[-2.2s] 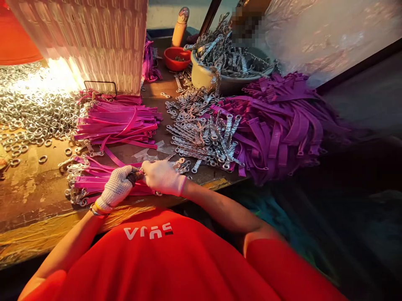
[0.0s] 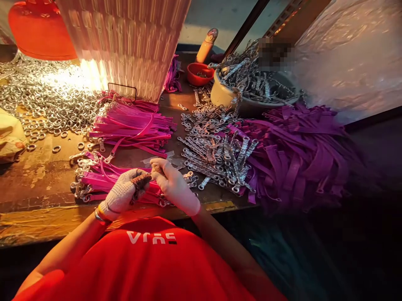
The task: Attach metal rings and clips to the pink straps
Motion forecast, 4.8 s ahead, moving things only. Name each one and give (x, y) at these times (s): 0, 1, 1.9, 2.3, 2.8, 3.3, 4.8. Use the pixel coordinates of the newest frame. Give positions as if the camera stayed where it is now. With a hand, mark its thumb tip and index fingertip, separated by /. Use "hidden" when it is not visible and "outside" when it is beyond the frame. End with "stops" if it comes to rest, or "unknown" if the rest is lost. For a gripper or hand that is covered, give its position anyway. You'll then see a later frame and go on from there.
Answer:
pink strap with metal clasp: hidden (131, 130) (130, 155) (130, 157) (146, 102) (129, 166) hidden
silver metal clip: (155, 171) (152, 172) (150, 170) (151, 177) (190, 88) (173, 173) hidden
small metal ring: (150, 175) (147, 169) (146, 170) (161, 139) (186, 87) (165, 172) hidden
left hand: (151, 173)/(147, 184) (160, 119)/(160, 117) (151, 175)/(145, 181) (151, 177)/(148, 183) (122, 126)/(127, 121) (110, 164)/(113, 164) unknown
right hand: (154, 173)/(149, 163) (151, 173)/(150, 167) (151, 171)/(147, 164) (152, 178)/(152, 175) (181, 90)/(193, 77) (173, 170)/(176, 167) (147, 177)/(138, 172)

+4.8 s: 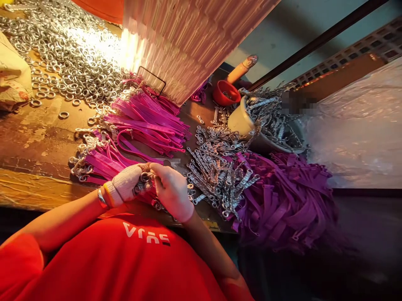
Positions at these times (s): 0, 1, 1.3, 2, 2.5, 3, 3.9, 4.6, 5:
pink strap with metal clasp: hidden hidden hidden (129, 161) (126, 148) (136, 136) (130, 149) (147, 164) hidden
silver metal clip: (153, 174) (157, 200) (157, 171) (147, 184) (198, 179) (169, 165) (161, 171) (167, 176) hidden
small metal ring: hidden (153, 201) (150, 174) (143, 183) (196, 175) (166, 163) (159, 169) (158, 174) hidden
right hand: (156, 175)/(148, 167) (158, 190)/(154, 186) (154, 171)/(153, 163) (145, 184)/(148, 189) (201, 177)/(189, 174) (171, 169)/(165, 161) (158, 174)/(159, 165) (156, 182)/(163, 180) (194, 164)/(191, 163)

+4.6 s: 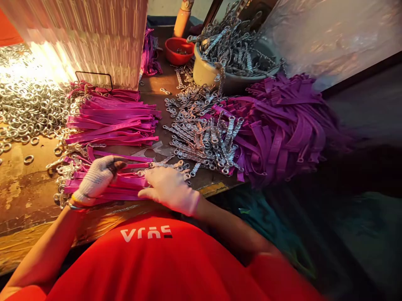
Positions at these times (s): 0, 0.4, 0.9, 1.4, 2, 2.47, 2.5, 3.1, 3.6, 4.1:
pink strap with metal clasp: (122, 156) (122, 156) (122, 156) (122, 156) (122, 156) (122, 156) (122, 156) (122, 156) (107, 156) (98, 159)
silver metal clip: hidden (175, 142) (138, 172) (144, 175) (147, 191) (146, 186) (146, 185) (151, 177) (160, 162) (141, 164)
small metal ring: hidden (124, 172) (132, 173) (136, 180) (144, 194) (142, 186) (142, 186) (151, 171) (157, 160) (136, 163)
left hand: (126, 164)/(128, 167) (128, 164)/(135, 162) (135, 168)/(138, 164) (135, 182)/(137, 188) (143, 189)/(138, 201) (143, 183)/(138, 195) (144, 185)/(139, 195) (151, 171)/(144, 186) (143, 163)/(146, 164) (135, 160)/(134, 168)
right hand: (142, 182)/(149, 177) (175, 144)/(173, 144) (137, 177)/(132, 164) (140, 178)/(137, 167) (145, 192)/(145, 192) (146, 187)/(149, 189) (146, 188)/(150, 191) (147, 184)/(152, 188) (163, 160)/(156, 157) (142, 167)/(135, 162)

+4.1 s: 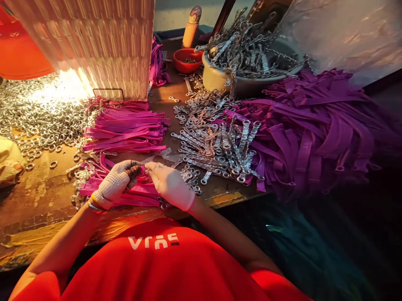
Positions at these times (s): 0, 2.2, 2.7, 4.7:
pink strap with metal clasp: (109, 164) (130, 179) hidden hidden
silver metal clip: (149, 170) (160, 172) hidden hidden
silver metal clip: hidden hidden (187, 161) (136, 194)
left hand: (142, 166)/(141, 173) (109, 184)/(108, 188) (136, 177)/(142, 176) (135, 192)/(138, 204)
right hand: (150, 173)/(143, 167) (149, 180)/(151, 174) (189, 162)/(188, 160) (138, 195)/(128, 190)

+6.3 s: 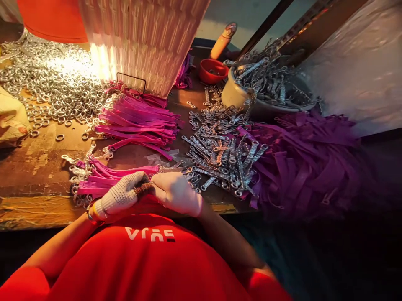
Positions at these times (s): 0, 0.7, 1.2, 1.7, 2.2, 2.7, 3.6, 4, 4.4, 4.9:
pink strap with metal clasp: (138, 141) (126, 141) (120, 154) (121, 158) (122, 159) (123, 169) hidden hidden hidden hidden
pink strap with metal clasp: hidden hidden hidden hidden hidden hidden hidden hidden (145, 140) (127, 138)
silver metal clip: (154, 184) (167, 166) (149, 170) (150, 175) (162, 172) (172, 170) hidden hidden hidden hidden
silver metal clip: hidden hidden hidden hidden hidden hidden (155, 174) (156, 187) (165, 177) (171, 167)
small metal ring: (153, 169) (163, 162) (147, 169) (146, 175) (156, 173) (163, 170) hidden hidden hidden hidden
small metal ring: hidden hidden hidden hidden hidden hidden (140, 179) (153, 188) (162, 174) (167, 164)
left hand: (156, 186)/(147, 191) (159, 142)/(157, 143) (148, 166)/(140, 179) (152, 182)/(147, 188) (143, 186)/(144, 189) (100, 166)/(102, 160) (153, 175)/(156, 175) (160, 190)/(152, 194) (162, 168)/(158, 174) (162, 134)/(162, 135)
right hand: (151, 184)/(157, 193) (168, 165)/(163, 158) (152, 173)/(147, 172) (151, 175)/(147, 171) (146, 189)/(150, 184) (164, 180)/(172, 176) (161, 172)/(151, 166) (158, 187)/(159, 193) (164, 178)/(162, 182) (170, 167)/(165, 161)

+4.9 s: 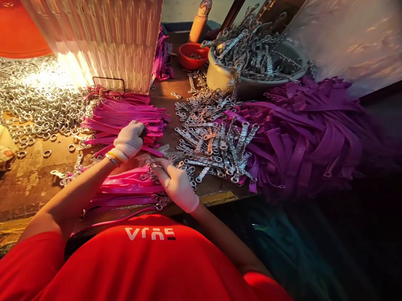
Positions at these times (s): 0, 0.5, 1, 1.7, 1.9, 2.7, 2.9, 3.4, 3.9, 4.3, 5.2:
pink strap with metal clasp: (110, 146) (116, 164) (121, 158) (118, 175) (117, 177) hidden hidden hidden hidden hidden hidden
silver metal clip: (157, 168) (141, 175) (141, 181) (156, 174) hidden hidden hidden hidden hidden hidden hidden
silver metal clip: hidden hidden hidden hidden hidden (153, 157) (137, 174) (133, 181) (141, 179) (145, 179) (160, 155)
small metal ring: (153, 166) (136, 175) (136, 182) (151, 174) hidden hidden hidden hidden hidden hidden hidden
small metal ring: hidden hidden hidden hidden hidden hidden (129, 179) (129, 182) (138, 180) (142, 178) (156, 158)
left hand: (145, 135)/(146, 136) (140, 182)/(134, 188) (134, 188)/(135, 193) (96, 180)/(98, 179) (90, 170)/(94, 168) (125, 176)/(123, 178) (130, 183)/(135, 175) (134, 182)/(129, 166) (137, 176)/(136, 168) (142, 184)/(148, 177) (155, 140)/(154, 142)
right hand: (156, 168)/(152, 162) (145, 178)/(141, 176) (136, 190)/(135, 176) (147, 187)/(155, 181) (161, 157)/(168, 157) (153, 154)/(150, 147) (134, 181)/(130, 166) (135, 184)/(129, 179) (138, 183)/(140, 186) (145, 184)/(153, 193) (160, 157)/(152, 150)

